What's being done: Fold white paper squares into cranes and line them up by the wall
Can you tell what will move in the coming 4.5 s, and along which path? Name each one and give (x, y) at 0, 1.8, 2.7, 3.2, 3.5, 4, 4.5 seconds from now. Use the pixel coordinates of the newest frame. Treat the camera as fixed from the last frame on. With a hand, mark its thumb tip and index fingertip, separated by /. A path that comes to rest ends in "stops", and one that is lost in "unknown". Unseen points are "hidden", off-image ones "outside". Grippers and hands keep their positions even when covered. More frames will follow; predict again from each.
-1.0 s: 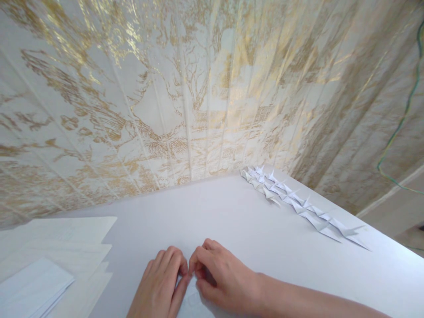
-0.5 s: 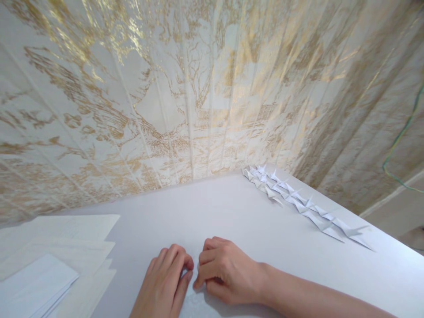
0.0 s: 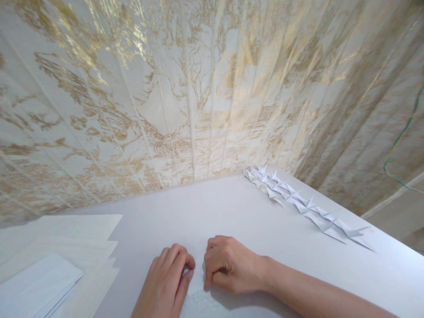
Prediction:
left hand: (191, 268)/(194, 276) (182, 283)/(189, 290) (182, 272)/(190, 265) (184, 286)/(199, 257) (185, 282)/(200, 258) (183, 294)/(199, 256) (183, 293)/(201, 258)
right hand: (211, 276)/(209, 295) (204, 294)/(198, 290) (206, 286)/(188, 277) (205, 275)/(197, 282) (208, 275)/(198, 287) (204, 278)/(197, 289) (205, 277)/(201, 291)

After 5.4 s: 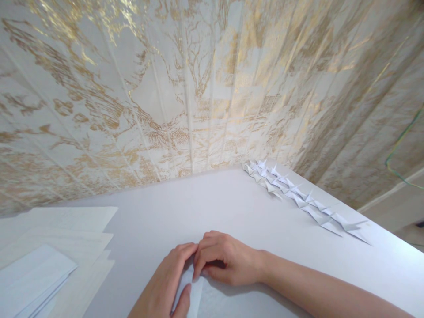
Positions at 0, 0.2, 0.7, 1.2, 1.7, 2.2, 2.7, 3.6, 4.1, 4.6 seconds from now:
white paper square, partly folded: (194, 291) (194, 291) (194, 292) (194, 292) (194, 293) (194, 294) (194, 294) (190, 297) (185, 305) (190, 291)
right hand: (202, 270)/(199, 284) (201, 270)/(198, 283) (202, 274)/(199, 285) (201, 282)/(198, 286) (200, 284)/(197, 287) (200, 288)/(195, 286) (200, 287)/(196, 286) (198, 308)/(191, 287) (188, 311)/(190, 290) (193, 279)/(196, 282)

